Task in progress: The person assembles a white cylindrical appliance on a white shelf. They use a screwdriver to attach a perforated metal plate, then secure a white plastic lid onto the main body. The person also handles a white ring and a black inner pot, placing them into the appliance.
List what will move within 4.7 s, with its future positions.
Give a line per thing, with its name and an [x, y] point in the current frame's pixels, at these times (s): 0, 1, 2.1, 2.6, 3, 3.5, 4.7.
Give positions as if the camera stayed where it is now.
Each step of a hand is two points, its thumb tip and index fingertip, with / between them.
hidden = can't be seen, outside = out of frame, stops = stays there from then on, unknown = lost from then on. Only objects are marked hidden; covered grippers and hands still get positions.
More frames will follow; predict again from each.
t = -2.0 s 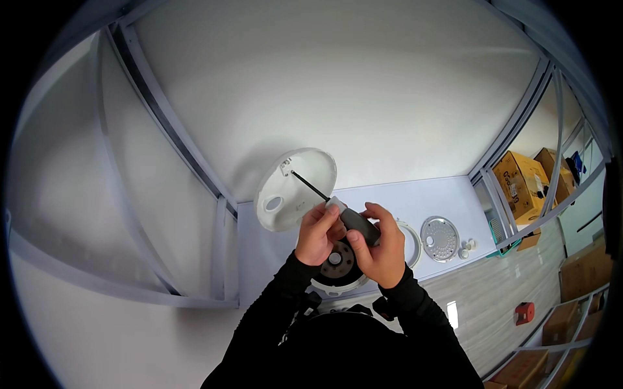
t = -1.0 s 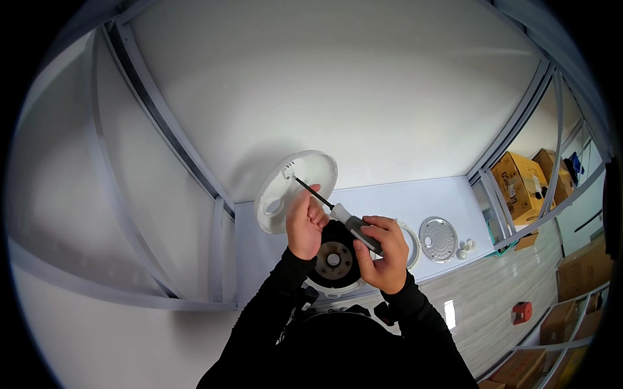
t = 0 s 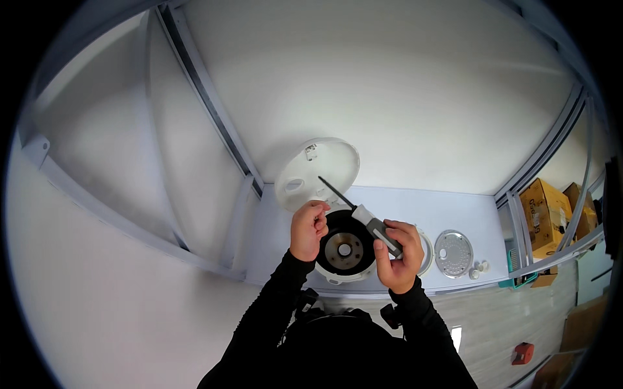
grey-handled screwdriver: [362, 216] [347, 204] [342, 202] [346, 200] [346, 198] [349, 201] [346, 196]
left hand: [317, 207]/[324, 210] [337, 196]/[344, 201] [338, 190]/[348, 200] [339, 191]/[344, 204] [338, 187]/[349, 193] [348, 196]/[350, 205] [336, 187]/[348, 192]
right hand: [377, 240]/[388, 231] [352, 232]/[363, 222] [345, 231]/[362, 212] [353, 224]/[365, 202] [346, 225]/[363, 203] [359, 229]/[366, 211] [356, 224]/[361, 203]

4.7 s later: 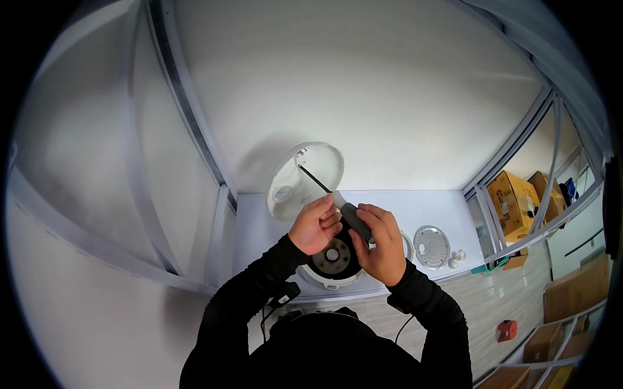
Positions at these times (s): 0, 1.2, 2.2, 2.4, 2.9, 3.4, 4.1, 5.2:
grey-handled screwdriver: [341, 203] [342, 206] [344, 212] [346, 216] [367, 227] [422, 256] [462, 259] [459, 251]
small metal screw: hidden hidden [305, 169] [307, 172] [329, 177] hidden hidden hidden
left hand: [327, 195]/[339, 199] [329, 196]/[339, 200] [337, 207]/[344, 203] [339, 212]/[345, 207] [312, 188]/[328, 189] [366, 215]/[372, 222] [381, 250]/[375, 253] [381, 255]/[383, 245]
right hand: [354, 230]/[361, 209] [360, 233]/[352, 213] [355, 236]/[361, 218] [357, 241]/[363, 225] [381, 254]/[386, 239] [438, 275]/[442, 262] [473, 270]/[473, 261] [470, 262]/[472, 249]

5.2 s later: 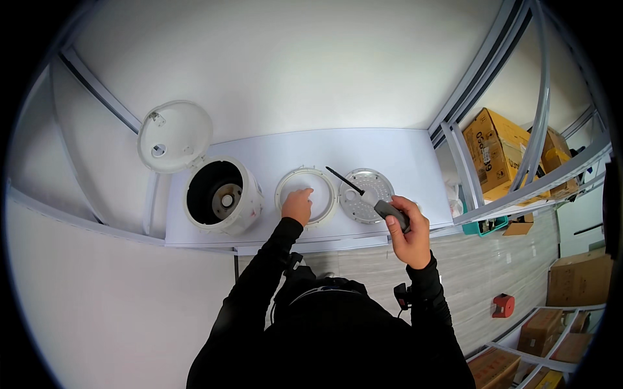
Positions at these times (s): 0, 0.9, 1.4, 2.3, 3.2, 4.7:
grey-handled screwdriver: [370, 199] [352, 176] [263, 190] [269, 189] [256, 186] [211, 207]
curved white plastic handle: hidden hidden hidden [197, 160] [213, 185] [216, 177]
left hand: [309, 203]/[311, 192] [265, 184]/[265, 171] [159, 165]/[146, 155] [185, 196]/[179, 177] [214, 230]/[208, 207] [209, 176]/[215, 161]
right hand: [388, 217]/[393, 199] [331, 212]/[336, 187] [246, 198]/[252, 186] [243, 190]/[261, 169] [248, 202]/[251, 178] [228, 214]/[216, 190]

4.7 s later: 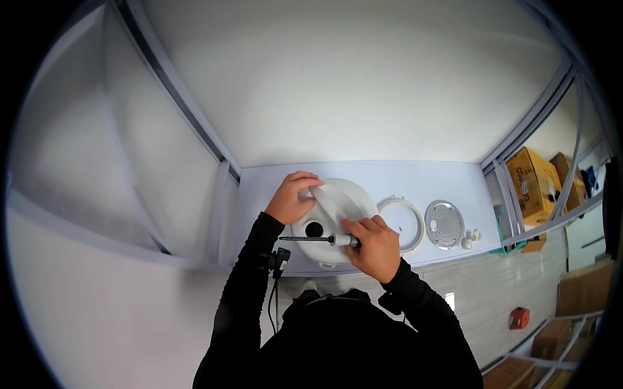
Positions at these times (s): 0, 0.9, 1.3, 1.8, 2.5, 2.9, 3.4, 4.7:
grey-handled screwdriver: [334, 239] [337, 242] [337, 243] [342, 251] [359, 234] [352, 254] [377, 251] [389, 225]
curved white plastic handle: [331, 205] [340, 213] [340, 210] [340, 207] [345, 194] [326, 226] [259, 241] [285, 227]
left hand: [312, 201]/[321, 186] [325, 206]/[327, 192] [323, 204]/[327, 181] [324, 205]/[325, 180] [323, 205]/[319, 177] [316, 230]/[319, 207] [270, 259]/[258, 246] [297, 249]/[278, 230]
right hand: [352, 246]/[345, 222] [354, 249]/[352, 226] [354, 246]/[352, 224] [357, 249]/[353, 227] [365, 241]/[363, 214] [368, 245]/[355, 230] [375, 243]/[372, 234] [378, 237]/[386, 224]

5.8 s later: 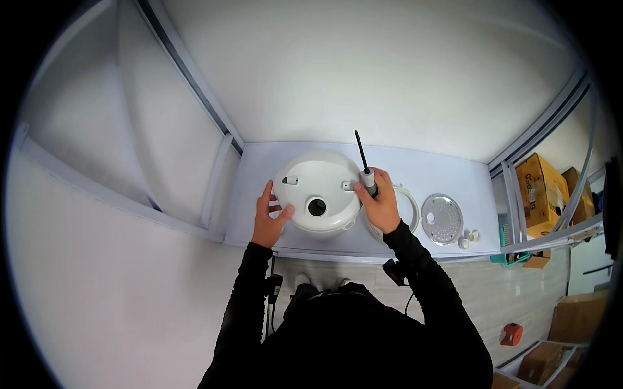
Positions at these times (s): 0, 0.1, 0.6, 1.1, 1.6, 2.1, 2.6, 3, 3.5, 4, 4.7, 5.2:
grey-handled screwdriver: [367, 174] [367, 177] [371, 196] [361, 169] [358, 185] [366, 195] [369, 234] [343, 272] [321, 275] stops
left hand: [290, 207]/[270, 183] [293, 210]/[270, 187] [298, 216]/[266, 190] [300, 228]/[275, 206] [317, 239]/[292, 214] [308, 235]/[294, 215] [302, 248]/[298, 247] [327, 259]/[334, 244] [323, 246]/[328, 238] [322, 245]/[327, 233] stops
right hand: [357, 187]/[364, 177] [359, 187]/[367, 178] [361, 211]/[361, 207] [353, 183]/[353, 170] [350, 198]/[355, 179] [358, 207]/[362, 189] [364, 256]/[372, 233] [339, 295]/[351, 270] [318, 297]/[326, 275] [322, 294]/[325, 274] unknown

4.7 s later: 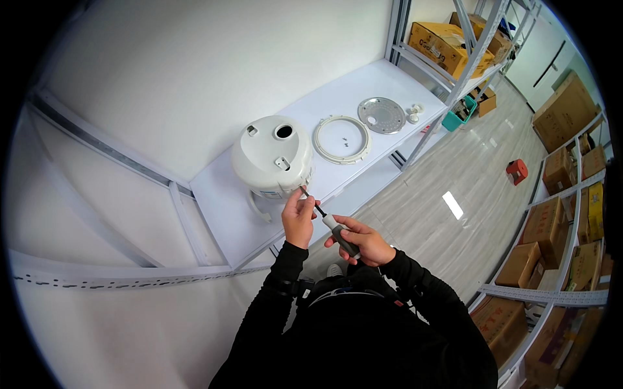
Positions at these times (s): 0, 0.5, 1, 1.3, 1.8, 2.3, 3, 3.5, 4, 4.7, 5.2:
left hand: [310, 197]/[305, 186] [310, 196]/[305, 185] [328, 205]/[327, 205] [330, 210]/[330, 207] [329, 218]/[330, 207] [326, 219]/[327, 202] [330, 224]/[329, 206] [328, 223]/[327, 205] [328, 220]/[331, 207] [331, 222]/[331, 205] [323, 216]/[328, 202]

